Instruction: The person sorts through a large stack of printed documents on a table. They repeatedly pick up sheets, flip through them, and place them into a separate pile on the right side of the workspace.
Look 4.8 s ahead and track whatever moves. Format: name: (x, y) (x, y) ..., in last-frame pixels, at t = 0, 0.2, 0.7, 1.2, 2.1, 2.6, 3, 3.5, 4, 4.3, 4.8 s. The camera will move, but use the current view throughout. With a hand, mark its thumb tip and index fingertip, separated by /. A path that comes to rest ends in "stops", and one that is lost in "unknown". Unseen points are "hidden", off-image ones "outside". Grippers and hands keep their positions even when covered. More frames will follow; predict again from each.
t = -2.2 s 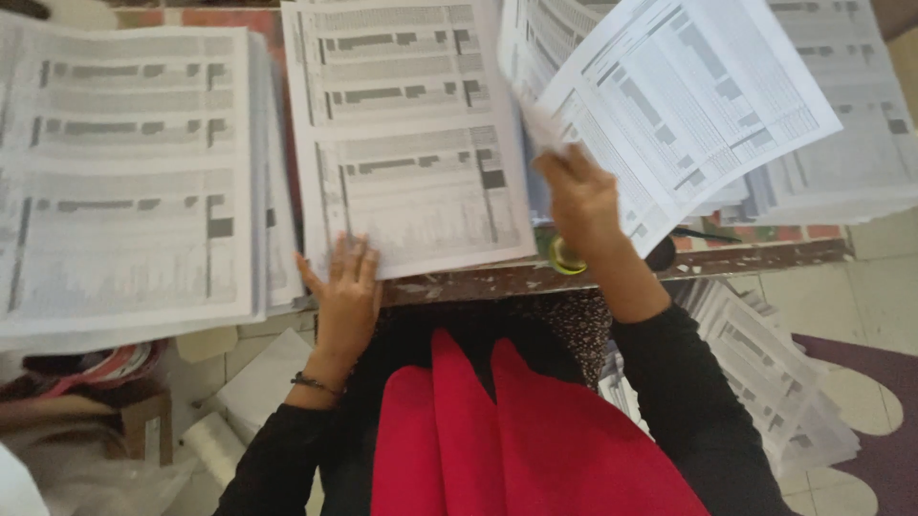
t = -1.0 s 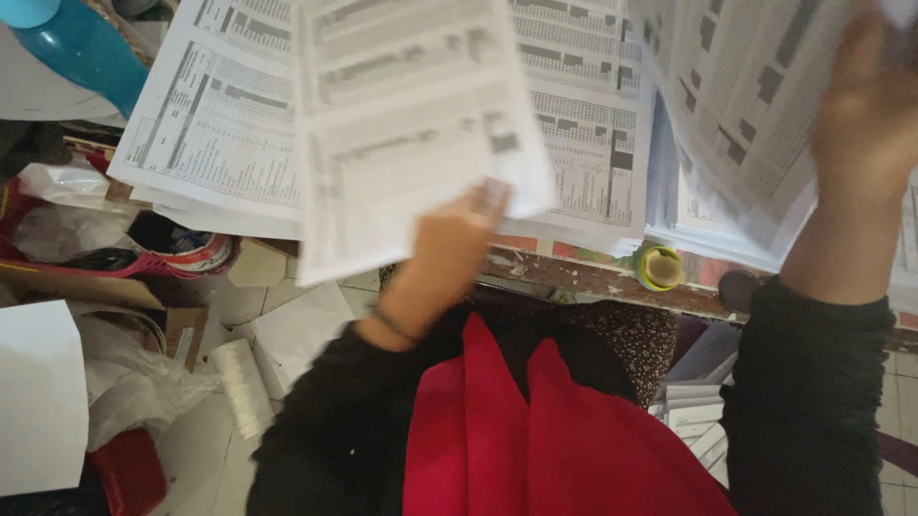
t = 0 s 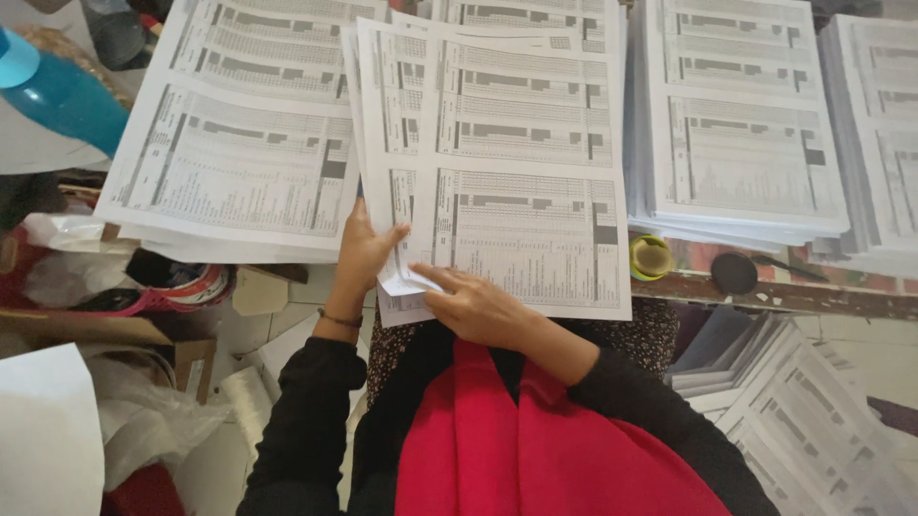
set of printed sheets: (502, 172) (491, 199) (503, 206) (581, 68) (578, 39) (643, 160) (862, 335) (809, 478) (839, 448) stops
left hand: (414, 223)/(392, 200) (401, 252)/(373, 213) (403, 231)/(396, 208) (445, 50)/(426, 60) (476, 103)/(465, 76) (514, 186)/(514, 170) (748, 329)/(766, 301) (645, 270)/(662, 275) (622, 295)/(641, 275) (613, 284)/(634, 261) (616, 289)/(635, 261)
right hand: (428, 303)/(436, 303) (535, 265)/(561, 250) (573, 251)/(578, 234) (726, 112)/(729, 105) (616, 173)/(612, 161) (678, 305)/(652, 287) (807, 426)/(791, 410) outside (669, 358)/(680, 342) (654, 287)/(656, 267) (882, 248)/(903, 209)

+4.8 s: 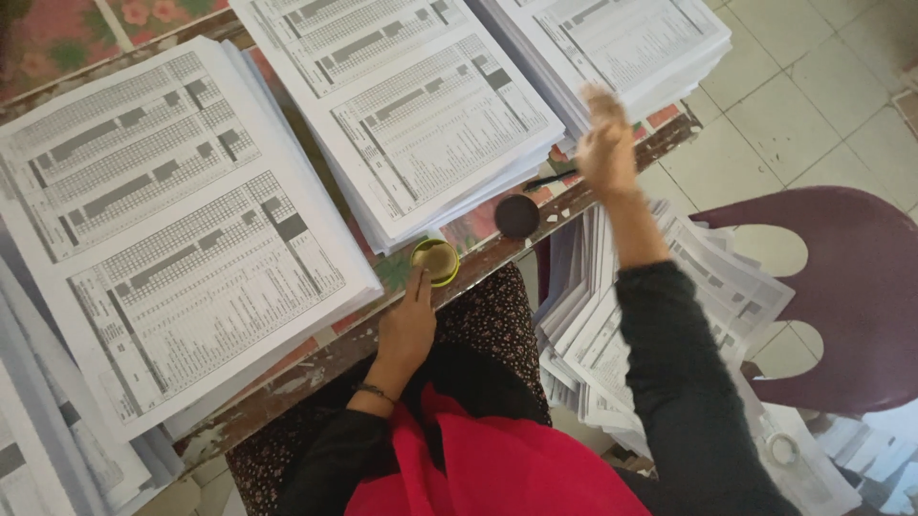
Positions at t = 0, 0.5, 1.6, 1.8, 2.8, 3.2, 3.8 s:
set of printed sheets: (617, 29) (593, 26) (95, 332) outside outside outside outside
left hand: (427, 310)/(425, 274) (412, 248)/(402, 208) (222, 414)/(224, 406) (171, 435)/(137, 438) (328, 402)/(315, 374) outside (64, 484)/(50, 479)
right hand: (591, 135)/(580, 95) (588, 102)/(584, 103) (279, 313)/(270, 317) (248, 374)/(246, 373) (184, 305)/(194, 304) (215, 511)/(218, 509) (312, 360)/(292, 309)

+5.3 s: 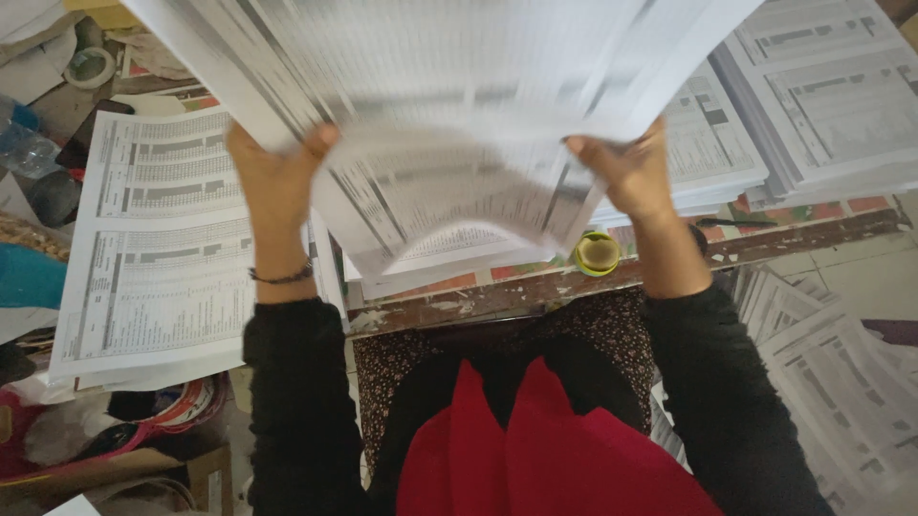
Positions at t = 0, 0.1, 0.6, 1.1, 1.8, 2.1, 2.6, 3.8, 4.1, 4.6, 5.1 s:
set of printed sheets: (452, 100) (445, 111) (445, 104) (438, 109) (721, 252) outside (833, 373) stops
set of printed sheets: (832, 72) (832, 72) (832, 72) (832, 72) (832, 72) (832, 72) (832, 72) (832, 72) (904, 48) (740, 79) (515, 127)
left hand: (328, 121)/(263, 80) (338, 135)/(300, 103) (368, 149)/(356, 130) (373, 196)/(367, 179) (635, 323)/(634, 302) (618, 338)/(637, 331) (560, 296)/(572, 289) (579, 280)/(610, 249) (602, 234)/(607, 196) (600, 209)/(603, 191) (405, 283)/(409, 276)
right hand: (565, 145)/(578, 109) (546, 159)/(550, 130) (538, 140)/(538, 144) (538, 219)/(538, 221) (726, 374)/(734, 362) (864, 472)/(840, 480) outside (797, 200)/(823, 136) (813, 184)/(804, 185) (625, 209)/(619, 193) (496, 220)/(488, 210)

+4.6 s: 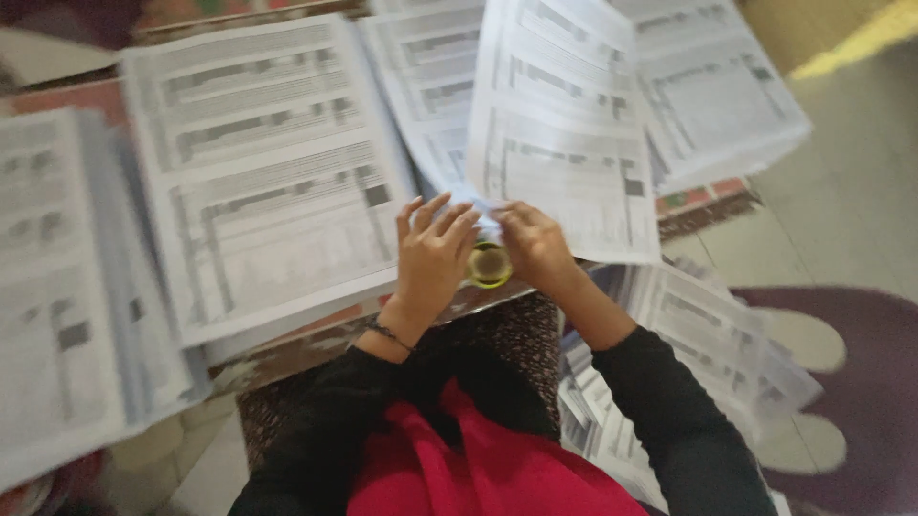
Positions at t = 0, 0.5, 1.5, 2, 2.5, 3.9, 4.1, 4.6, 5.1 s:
set of printed sheets: (559, 129) (308, 193) (241, 152) (228, 151) outside outside outside (32, 265) (51, 240)
left hand: (473, 233)/(473, 214) (261, 340)/(264, 332) (98, 451)/(83, 442) (265, 310)/(261, 288) (169, 426)/(196, 427) (134, 390)/(91, 345) (34, 329)/outside (120, 244)/(56, 200) (164, 256)/(128, 223)
right hand: (501, 229)/(492, 212) (356, 258)/(346, 249) (427, 146)/(456, 156) (374, 59)/(390, 76) (300, 397)/(311, 396) (397, 300)/(413, 263) (384, 224)/(388, 183) (352, 195)/(356, 168) (365, 204)/(366, 195)

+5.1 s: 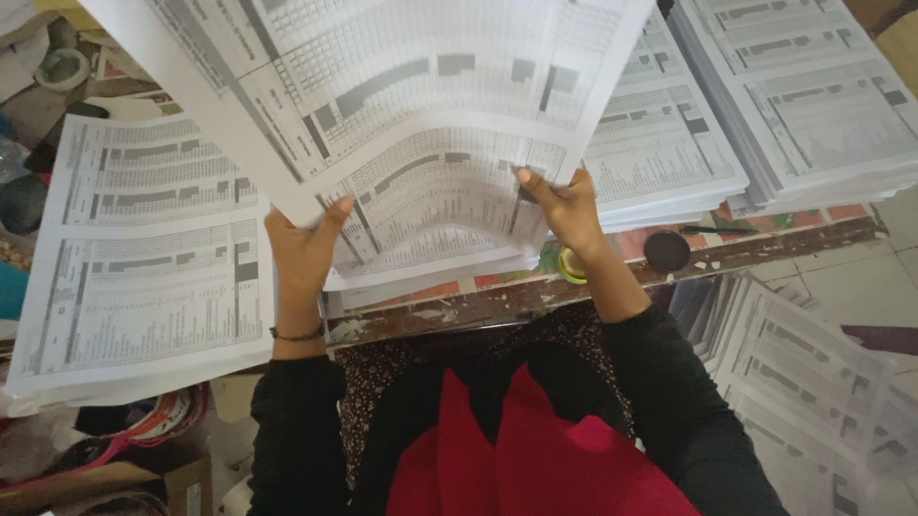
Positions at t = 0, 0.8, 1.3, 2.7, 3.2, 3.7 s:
set of printed sheets: (416, 115) (819, 201) (907, 350) outside stops
printed sheet: (803, 72) (803, 72) (803, 72) (803, 72) (803, 72) (809, 101)
left hand: (350, 199)/(328, 172) (439, 249)/(437, 209) (656, 327)/(671, 304) (556, 295)/(569, 268) (570, 303)/(585, 261) (564, 239)/(584, 213)
right hand: (513, 170)/(511, 165) (626, 295)/(612, 273) (804, 459)/(794, 441) (586, 283)/(585, 274) (786, 212)/(795, 152) (736, 185)/(734, 167)

